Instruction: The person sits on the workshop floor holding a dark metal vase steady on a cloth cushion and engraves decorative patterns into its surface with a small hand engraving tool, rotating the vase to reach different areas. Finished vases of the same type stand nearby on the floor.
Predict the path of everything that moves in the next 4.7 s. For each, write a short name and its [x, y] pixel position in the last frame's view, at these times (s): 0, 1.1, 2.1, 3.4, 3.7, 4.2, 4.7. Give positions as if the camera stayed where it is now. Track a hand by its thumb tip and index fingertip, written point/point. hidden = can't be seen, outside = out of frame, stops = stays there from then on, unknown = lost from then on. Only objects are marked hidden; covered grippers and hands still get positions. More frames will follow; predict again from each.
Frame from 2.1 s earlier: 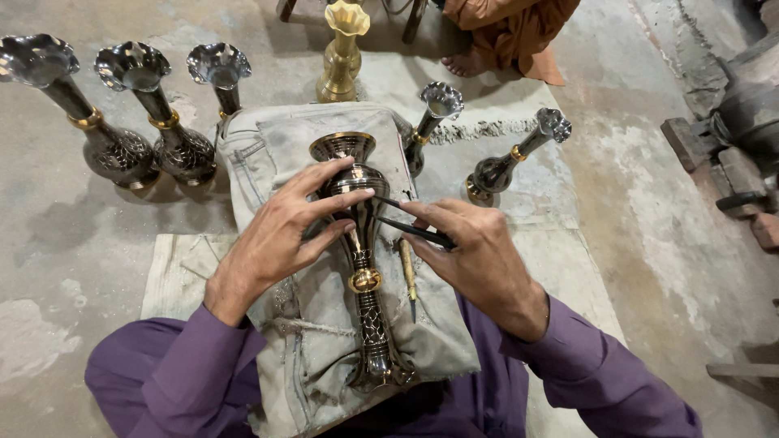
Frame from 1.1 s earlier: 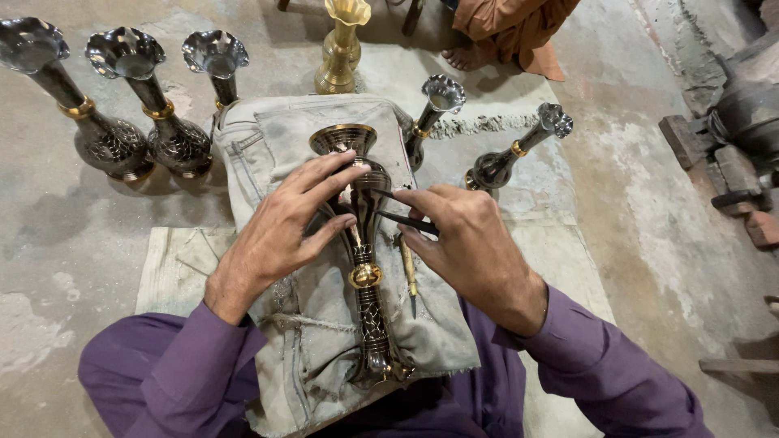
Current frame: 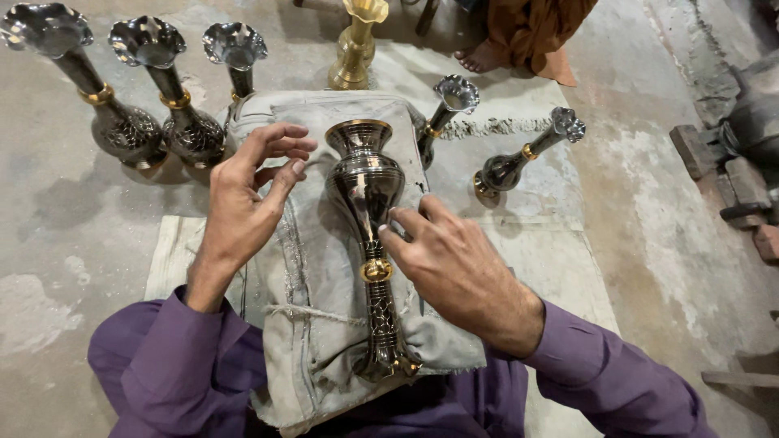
dark metal vase with gold collar: [372, 246] [364, 247] [369, 248] [367, 246] [368, 244] [369, 197] [372, 245]
black metal divider compass: [397, 226] [420, 212] [420, 197] [398, 217] hidden hidden hidden
left hand: [299, 162]/[300, 131] [389, 215]/[402, 198] [388, 207]/[393, 188] [336, 96]/[329, 74] [381, 113]/[366, 132] stops
right hand: [414, 255]/[395, 234] [415, 221]/[419, 184] [418, 222]/[404, 155] [417, 242]/[393, 215] [424, 251]/[421, 225] [364, 263]/[370, 263] [399, 196]/[390, 199]

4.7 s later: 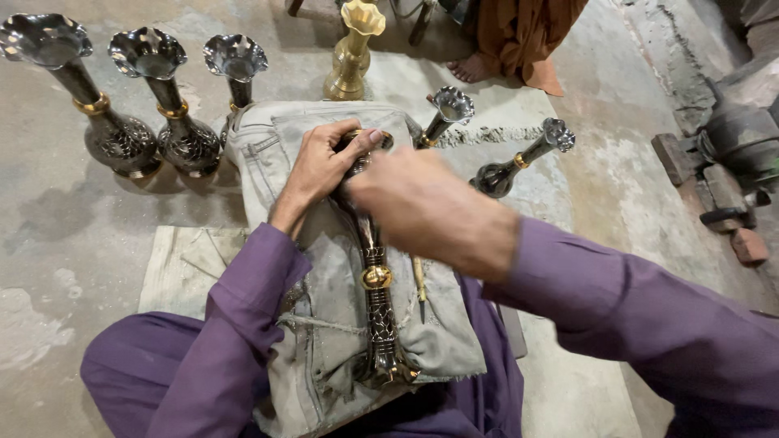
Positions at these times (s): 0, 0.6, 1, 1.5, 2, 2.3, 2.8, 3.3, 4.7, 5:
dark metal vase with gold collar: [374, 254] [372, 254] [370, 254] [367, 253] [367, 254] [366, 252] [367, 240] [513, 175] [486, 170] [486, 170]
black metal divider compass: hidden [410, 204] [422, 229] [405, 234] [410, 226] [413, 222] [448, 318] outside [527, 94] [469, 90]
left hand: [387, 125]/[368, 142] [383, 123]/[365, 141] [380, 125]/[357, 148] [375, 122]/[356, 142] [373, 124]/[356, 147] [375, 126]/[357, 143] [369, 115]/[343, 138] [402, 112]/[415, 153] [375, 190]/[374, 180] [376, 186]/[374, 178]
right hand: [400, 206]/[390, 209] [426, 218]/[389, 193] [403, 237]/[409, 207] [399, 218]/[399, 236] [386, 218]/[392, 190] [401, 237]/[407, 208] [423, 355]/[435, 317] [688, 186]/[742, 181] [496, 91]/[516, 78] [431, 97]/[458, 82]

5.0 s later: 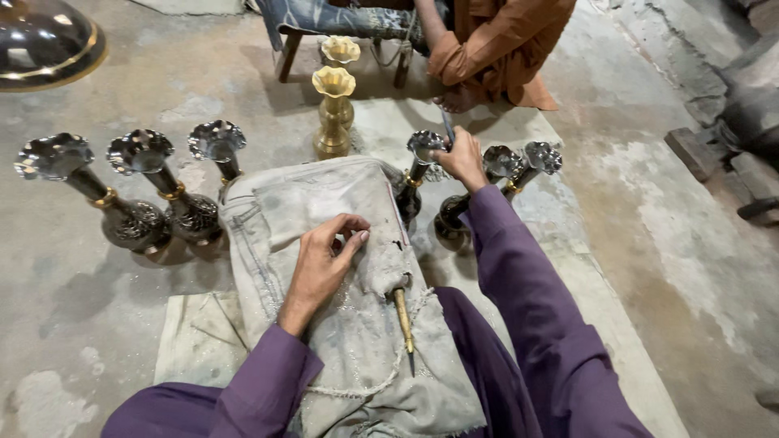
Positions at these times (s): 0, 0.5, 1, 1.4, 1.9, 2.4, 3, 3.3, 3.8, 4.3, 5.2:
dark metal vase with gold collar: [411, 181] [440, 163] [365, 301] [365, 330] [357, 328] [357, 332] stops
black metal divider compass: [448, 128] [482, 116] [471, 172] [461, 219] [447, 284] [417, 280] [410, 287] [409, 288] [401, 279] [402, 276] [373, 275]
left hand: [366, 234]/[364, 226] [348, 222]/[350, 211] [281, 208]/[276, 198] [331, 262]/[325, 237] [360, 282]/[334, 221] [365, 288]/[332, 231] [367, 279]/[334, 232] [368, 280]/[335, 232] [369, 279]/[337, 232] [370, 278]/[336, 232] [338, 275]/[348, 258]
right hand: [412, 139]/[435, 122] [447, 139]/[454, 105] [453, 419]/[473, 413] outside/[428, 404] [431, 306]/[422, 259] [403, 298]/[397, 261] [401, 301]/[392, 263] [401, 301]/[392, 265] [393, 294]/[387, 258] [395, 291]/[388, 255] [399, 295]/[391, 294]

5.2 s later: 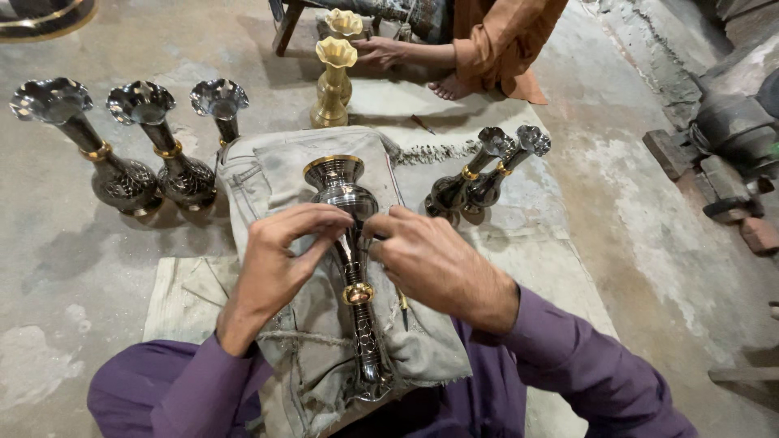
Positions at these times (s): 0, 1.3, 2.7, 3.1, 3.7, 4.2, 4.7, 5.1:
dark metal vase with gold collar: [353, 275] [353, 271] [361, 275] [355, 255] [361, 275] [355, 275] [367, 266] [355, 275]
black metal divider compass: [369, 237] hidden [399, 230] [390, 229] [376, 226] [402, 235] [397, 228] [411, 215]
left hand: [335, 234]/[347, 218] [341, 237]/[340, 223] [350, 151]/[341, 168] [349, 150]/[337, 164] [346, 151]/[338, 162] [341, 150]/[330, 167] [334, 145]/[326, 162] [346, 145]/[328, 167]
right hand: [392, 257]/[385, 256] [343, 211]/[342, 184] [396, 218]/[393, 229] [383, 267]/[367, 234] [398, 226]/[371, 216] [391, 249]/[383, 219] [382, 237]/[385, 217] [405, 233]/[387, 195]

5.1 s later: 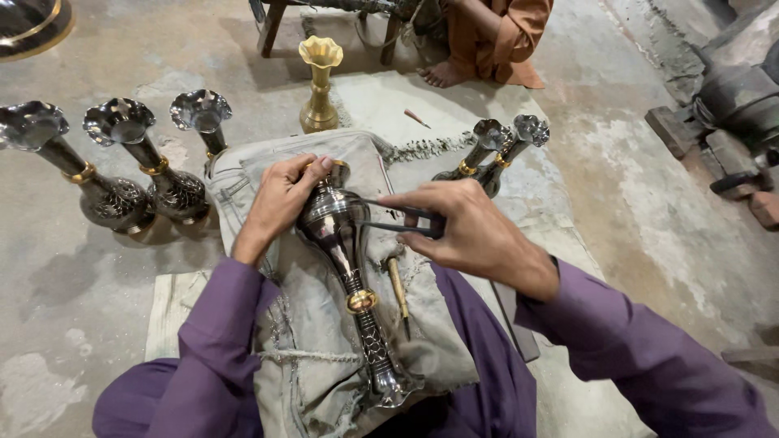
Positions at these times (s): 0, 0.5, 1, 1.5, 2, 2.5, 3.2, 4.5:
black metal divider compass: [408, 220] [410, 249] [411, 251] [410, 251] [374, 245] hidden hidden [397, 249]
left hand: [337, 150]/[320, 173] [366, 251]/[321, 187] [361, 246]/[320, 190] [360, 245]/[321, 190] [349, 259]/[318, 193] [361, 244]/[357, 224] [353, 246]/[358, 237] [339, 160]/[325, 176]
right hand: [403, 239]/[382, 201] [403, 263]/[391, 226] [401, 262]/[391, 226] [402, 263]/[391, 225] [399, 257]/[374, 238] [375, 220]/[363, 202] [357, 241]/[368, 221] [375, 258]/[377, 231]

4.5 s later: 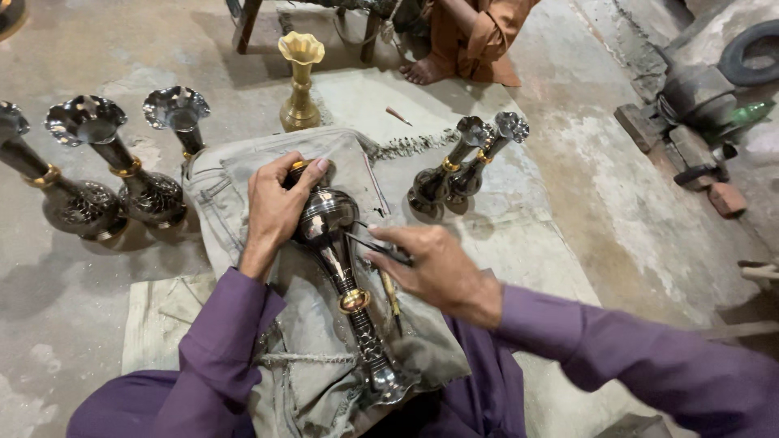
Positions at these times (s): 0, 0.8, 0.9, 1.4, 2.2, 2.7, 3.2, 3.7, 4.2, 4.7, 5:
black metal divider compass: [387, 247] [390, 227] [389, 228] [405, 224] [391, 223] [391, 223] [391, 224] [390, 224] [389, 230] [371, 245] [373, 239]
left hand: [325, 159]/[310, 175] [322, 158]/[309, 173] [322, 157]/[308, 174] [345, 221]/[354, 203] [363, 232]/[373, 212] [358, 232]/[374, 210] [357, 233]/[374, 211] [355, 235]/[372, 212] [349, 234]/[361, 217] [302, 157]/[298, 136] [334, 155]/[324, 155]
right hand: [365, 257]/[366, 230] [384, 244]/[377, 219] [382, 244]/[375, 218] [407, 243]/[390, 222] [383, 231]/[383, 210] [380, 231]/[382, 211] [379, 232]/[382, 212] [379, 231]/[384, 213] [370, 220]/[380, 183] [391, 240]/[376, 234] [383, 257]/[364, 251]

